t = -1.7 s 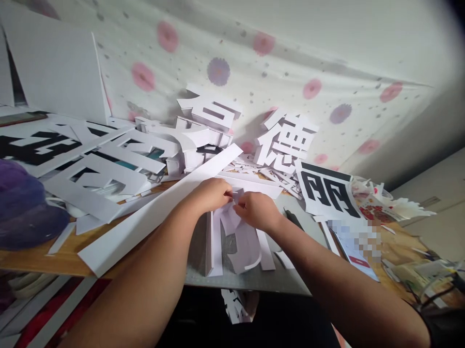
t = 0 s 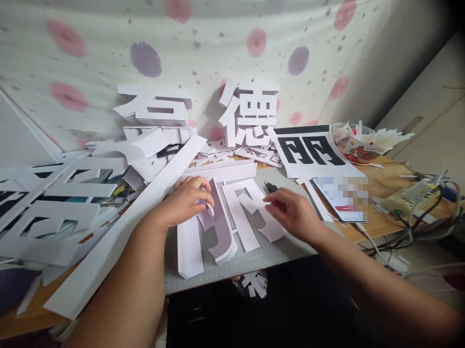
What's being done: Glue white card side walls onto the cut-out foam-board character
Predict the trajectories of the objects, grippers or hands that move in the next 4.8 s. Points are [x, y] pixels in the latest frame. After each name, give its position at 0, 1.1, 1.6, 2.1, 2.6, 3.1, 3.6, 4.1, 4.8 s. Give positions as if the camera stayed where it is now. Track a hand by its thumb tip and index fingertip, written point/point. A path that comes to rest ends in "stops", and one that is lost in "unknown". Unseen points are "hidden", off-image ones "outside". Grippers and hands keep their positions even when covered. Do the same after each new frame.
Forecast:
small white card piece: [206, 215] [208, 202] [203, 187] [198, 177] [195, 172] [187, 164] [189, 164] [186, 164] [193, 168]
left hand: [205, 205]/[212, 209] [203, 200]/[207, 210] [200, 185]/[199, 183] [191, 179]/[192, 179] [187, 176]/[190, 176] [180, 170]/[182, 174] [180, 171]/[183, 171] [180, 170]/[183, 173] [187, 173]/[189, 175]
right hand: [268, 205]/[263, 203] [246, 253]/[225, 226] [245, 252]/[225, 227] [245, 205]/[234, 194] [199, 182]/[207, 192] [199, 183]/[202, 193] [190, 191]/[197, 181] [222, 152]/[217, 155] [224, 159]/[219, 160]

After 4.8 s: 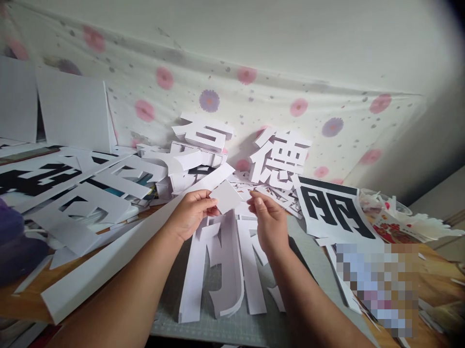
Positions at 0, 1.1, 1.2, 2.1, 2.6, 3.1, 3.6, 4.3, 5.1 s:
small white card piece: [225, 197] [227, 207] [229, 208] [231, 209] [232, 209] [228, 207] [229, 207] [225, 205] [233, 204]
left hand: [220, 201]/[219, 202] [225, 203]/[230, 189] [227, 205]/[232, 190] [227, 205]/[234, 193] [227, 205]/[233, 192] [223, 203]/[230, 190] [225, 204]/[231, 191] [225, 203]/[230, 188] [230, 203]/[232, 186]
right hand: [256, 198]/[250, 196] [225, 227]/[236, 204] [224, 226]/[238, 207] [230, 220]/[241, 213] [226, 224]/[240, 212] [246, 210]/[235, 207] [244, 214]/[237, 210] [254, 208]/[254, 214] [237, 218]/[242, 225]

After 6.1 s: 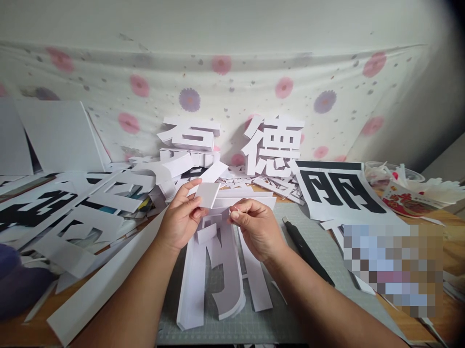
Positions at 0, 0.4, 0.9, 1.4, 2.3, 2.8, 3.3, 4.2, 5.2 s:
small white card piece: [207, 194] [208, 194] [208, 195] [209, 194] [210, 194] [208, 193] [206, 190] [221, 209] [232, 218]
left hand: [202, 198]/[201, 181] [204, 197]/[201, 182] [205, 198]/[202, 183] [206, 198]/[203, 183] [206, 198]/[204, 183] [206, 198]/[202, 183] [206, 199]/[202, 179] [217, 213]/[215, 188] [225, 220]/[225, 199]
right hand: [230, 214]/[237, 213] [240, 203]/[228, 200] [231, 212]/[232, 213] [238, 205]/[223, 204] [229, 216]/[242, 221] [237, 207]/[231, 211] outside [244, 235]/[244, 231] [238, 235]/[248, 240]

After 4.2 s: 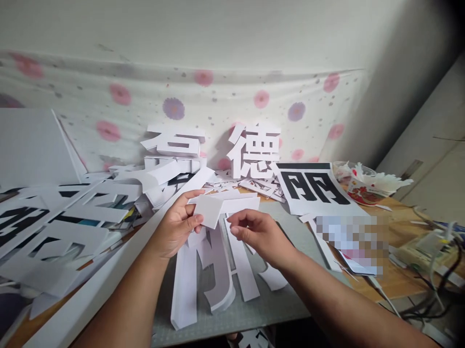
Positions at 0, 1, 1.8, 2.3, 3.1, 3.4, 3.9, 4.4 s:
small white card piece: [209, 211] [220, 218] [212, 210] [218, 213] [216, 213] [215, 212] [220, 215] [217, 215]
left hand: [205, 214]/[202, 193] [213, 221]/[212, 202] [209, 212]/[206, 194] [212, 215]/[210, 196] stops
right hand: [230, 231]/[231, 228] [226, 233]/[234, 236] [231, 217]/[227, 222] [225, 227]/[224, 228] [234, 229]/[234, 232] [232, 218]/[231, 221] [232, 219]/[232, 222] [235, 222]/[237, 226]

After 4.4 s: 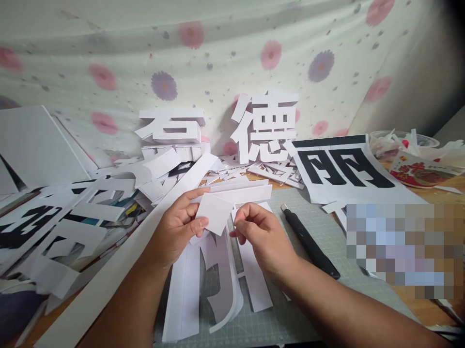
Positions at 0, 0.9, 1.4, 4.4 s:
small white card piece: [214, 214] [197, 197] [195, 206] [197, 217]
left hand: [208, 216]/[205, 191] [195, 199]/[190, 177] [189, 207]/[186, 192] [191, 198]/[188, 199]
right hand: [235, 225]/[238, 229] outside outside unknown

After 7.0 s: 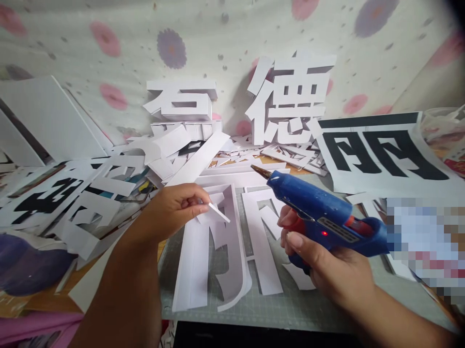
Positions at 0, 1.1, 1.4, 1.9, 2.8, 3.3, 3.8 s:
small white card piece: [215, 212] [222, 223] [223, 224] [224, 224] [224, 219] [225, 218] [210, 189]
blue hot glue gun: [321, 215] [322, 215] [323, 215] [322, 216] [311, 207] [310, 208] [303, 218]
left hand: [206, 207]/[207, 208] [217, 222]/[219, 229] [219, 223]/[223, 228] [217, 222]/[223, 227] [218, 221]/[223, 223] [218, 219]/[222, 222] [196, 186]/[189, 184]
right hand: [286, 233]/[283, 223] [287, 233]/[292, 234] [286, 233]/[295, 241] [285, 232]/[289, 231] [283, 220]/[287, 227] [284, 220]/[286, 230] [278, 231]/[271, 226]

